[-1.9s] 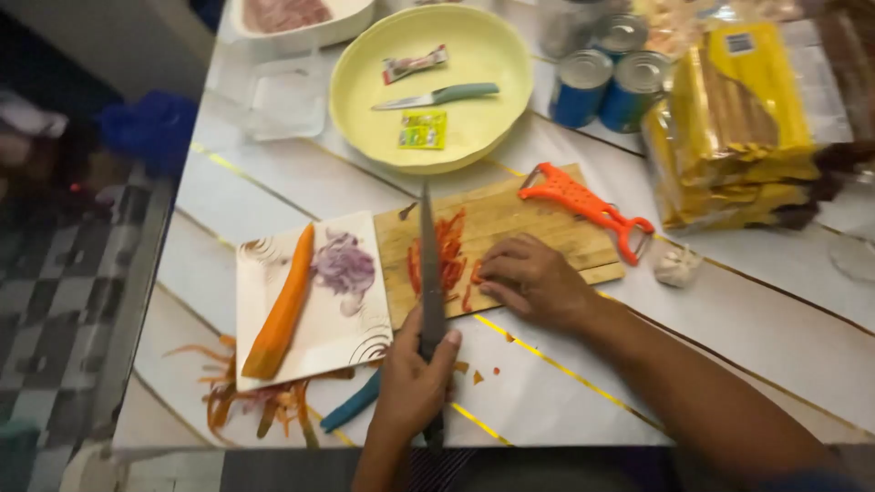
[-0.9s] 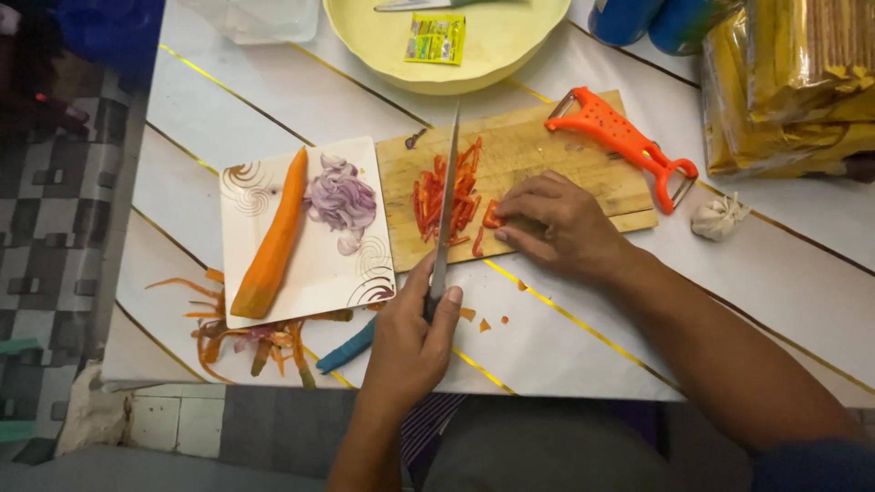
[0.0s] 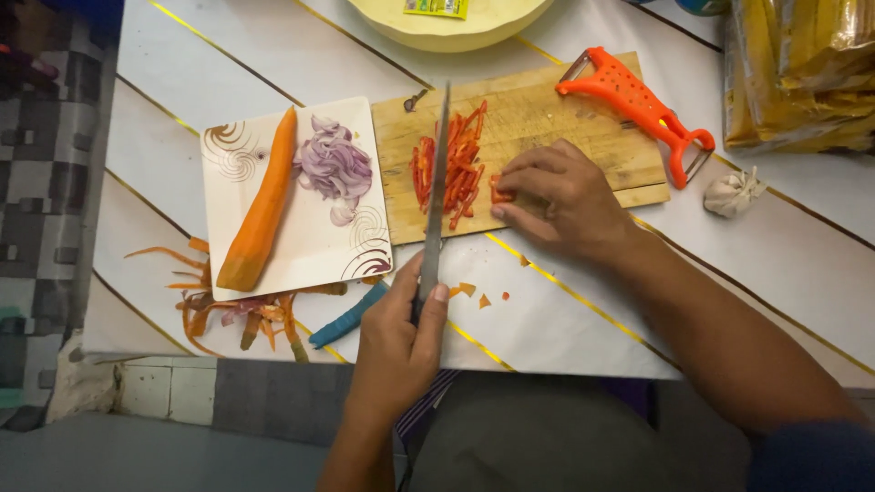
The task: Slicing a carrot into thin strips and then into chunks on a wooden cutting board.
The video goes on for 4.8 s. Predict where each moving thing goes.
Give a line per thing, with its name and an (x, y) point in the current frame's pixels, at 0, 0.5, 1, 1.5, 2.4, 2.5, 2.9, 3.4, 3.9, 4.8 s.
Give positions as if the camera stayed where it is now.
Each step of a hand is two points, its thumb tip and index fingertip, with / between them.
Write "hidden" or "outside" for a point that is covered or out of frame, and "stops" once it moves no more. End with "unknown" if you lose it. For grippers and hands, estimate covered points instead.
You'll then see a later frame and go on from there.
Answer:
large kitchen knife with black handle: (433, 232) (474, 239) (474, 242) (474, 252) (474, 254) (479, 237) (466, 252) (463, 236) (479, 253) (479, 238)
left hand: (439, 290)/(440, 252) (476, 286)/(467, 249) (466, 292)/(464, 251) (462, 302)/(463, 267) (472, 298)/(457, 259) (463, 285)/(460, 245) (449, 293)/(450, 277) (452, 270)/(454, 264) (476, 295)/(465, 267) (467, 286)/(463, 264)
right hand: (491, 210)/(497, 190) (492, 202)/(492, 190) (490, 200)/(492, 191) (495, 201)/(497, 193) (494, 199)/(498, 193) (493, 196)/(499, 195) (494, 183)/(499, 187) (493, 200)/(497, 193) stops

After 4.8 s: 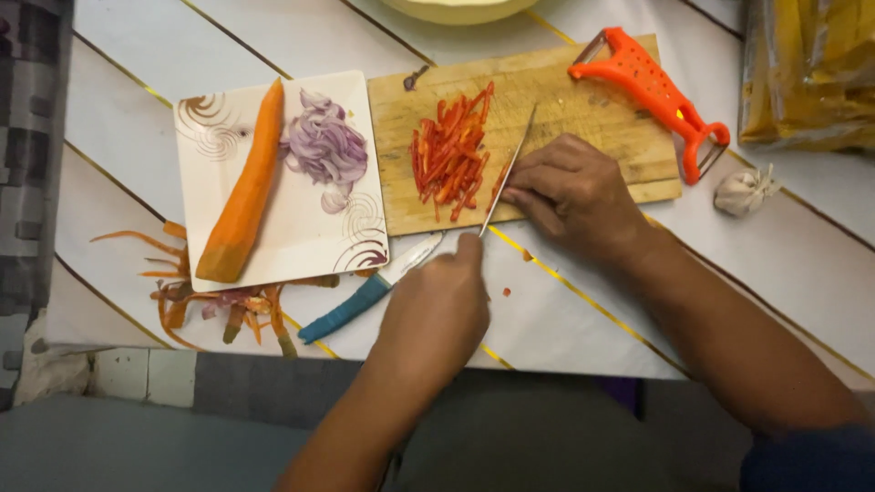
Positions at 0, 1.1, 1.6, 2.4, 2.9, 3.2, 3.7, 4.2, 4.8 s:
large kitchen knife with black handle: (483, 232) (487, 240) (488, 253) (500, 222) (482, 236) (490, 214) (470, 231) (482, 239) (479, 243)
left hand: (468, 283)/(465, 260) (477, 296)/(473, 281) (458, 316)/(473, 287) (478, 271)/(481, 244) (469, 282)/(464, 275) (477, 251)/(477, 249) (461, 272)/(461, 269) (466, 286)/(467, 283) (465, 291)/(463, 285)

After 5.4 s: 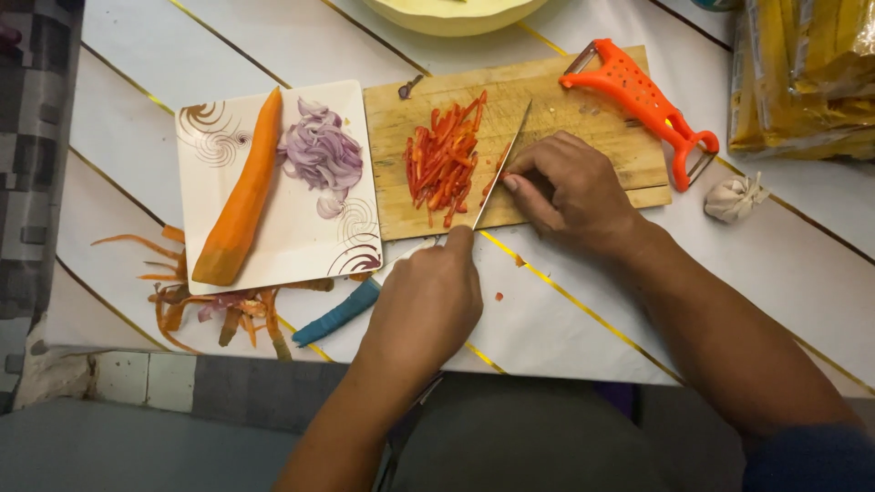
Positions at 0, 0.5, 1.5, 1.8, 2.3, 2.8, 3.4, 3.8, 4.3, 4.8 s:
large kitchen knife with black handle: (476, 225) (457, 219) (473, 242) (481, 215) (457, 254) (462, 242) (416, 223) (398, 215) (422, 239) (421, 246)
left hand: (458, 264)/(459, 261) (446, 261)/(447, 262) (456, 296)/(452, 288) (461, 259)/(465, 244) (442, 291)/(444, 287) (444, 278)/(449, 274) (414, 258)/(413, 229) (393, 264)/(385, 221) (423, 277)/(403, 238) (430, 282)/(409, 239)
right hand: (508, 180)/(511, 176) (498, 189)/(502, 184) (498, 189)/(500, 185) (498, 193)/(503, 183) (502, 175)/(513, 177) (504, 171)/(513, 169) (488, 186)/(495, 183) (501, 195)/(502, 191) (470, 242)/(465, 205) (434, 270)/(437, 205)

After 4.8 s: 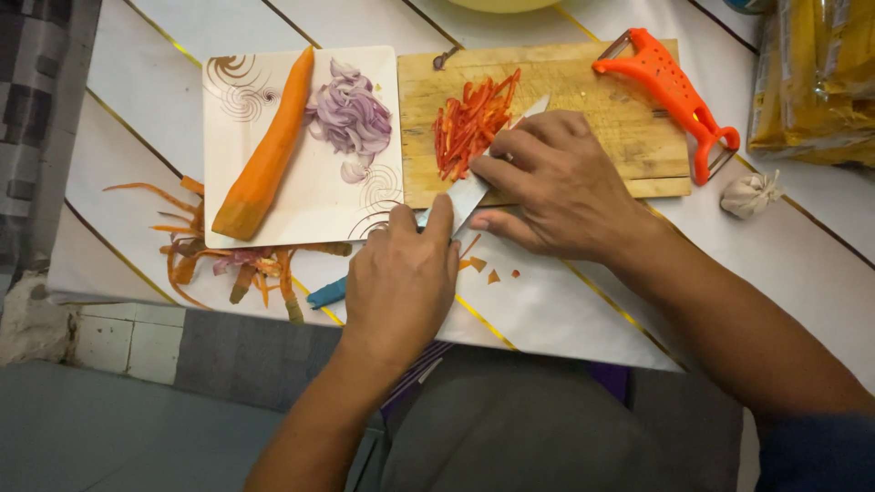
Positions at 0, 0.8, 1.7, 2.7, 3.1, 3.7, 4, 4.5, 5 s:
large kitchen knife with black handle: (451, 209) (437, 216) (459, 211) (496, 221) (493, 219) (498, 191) (483, 209) (499, 199) (494, 200)
left hand: (456, 246)/(440, 201) (436, 260)/(417, 220) (448, 256)/(442, 228) (471, 280)/(480, 226) (465, 281)/(480, 217) (479, 254)/(485, 183) (461, 254)/(471, 204) (472, 255)/(486, 190) (462, 264)/(478, 197)
right hand: (471, 227)/(476, 166) (484, 197)/(484, 149) (522, 179)/(525, 172) (527, 175)/(528, 172) (525, 170)/(526, 166) (523, 170)/(524, 166) (529, 165)/(528, 170) (524, 166)/(530, 159) (522, 165)/(530, 162)

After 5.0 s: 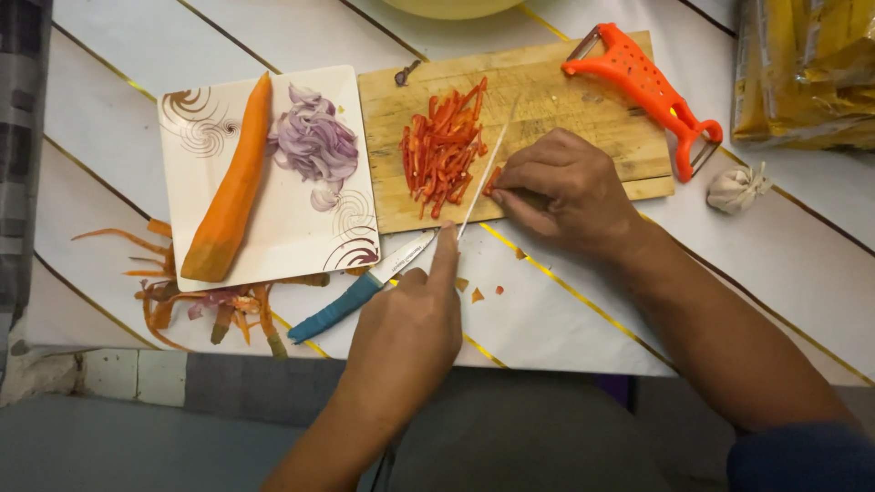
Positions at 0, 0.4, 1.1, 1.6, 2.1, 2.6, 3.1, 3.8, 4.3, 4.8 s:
large kitchen knife with black handle: (463, 227) (470, 237) (473, 221) (473, 210) (462, 232) (473, 243) (475, 221) (451, 259) (463, 243) (467, 237)
left hand: (437, 294)/(445, 226) (433, 308)/(454, 236) (466, 285)/(459, 211) (454, 279)/(461, 201) (445, 284)/(448, 232) (444, 315)/(454, 246) (460, 285)/(457, 223) (429, 294)/(442, 255) (443, 281)/(451, 234) (450, 298)/(452, 237)

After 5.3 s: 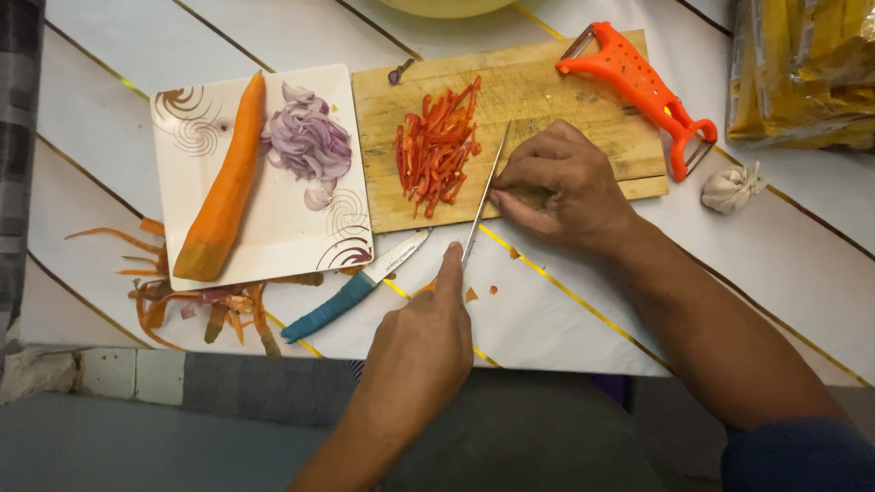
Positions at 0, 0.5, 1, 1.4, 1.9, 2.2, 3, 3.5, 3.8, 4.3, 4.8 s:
large kitchen knife with black handle: (468, 250) (468, 241) (444, 247) (436, 251) (429, 248) (419, 282) (391, 250) (378, 257) (344, 270) (109, 306) (116, 317)
left hand: (451, 312)/(452, 248) (456, 299)/(455, 239) (431, 295)/(432, 240) (436, 291)/(425, 240) (431, 289)/(424, 236) (421, 333)/(412, 277) (404, 301)/(399, 267) (389, 311)/(388, 274) (355, 334)/(366, 308) (156, 362)/(160, 331) (157, 370)/(146, 337)
right hand: (487, 192)/(495, 185) (492, 193)/(498, 191) (495, 185)/(496, 178) (463, 226)/(466, 201) (457, 244)/(440, 206) (469, 239)/(444, 175) (476, 205)/(489, 150) (479, 201)/(486, 148) (434, 234)/(419, 215) (290, 260)/(297, 233) (284, 248)/(300, 223)

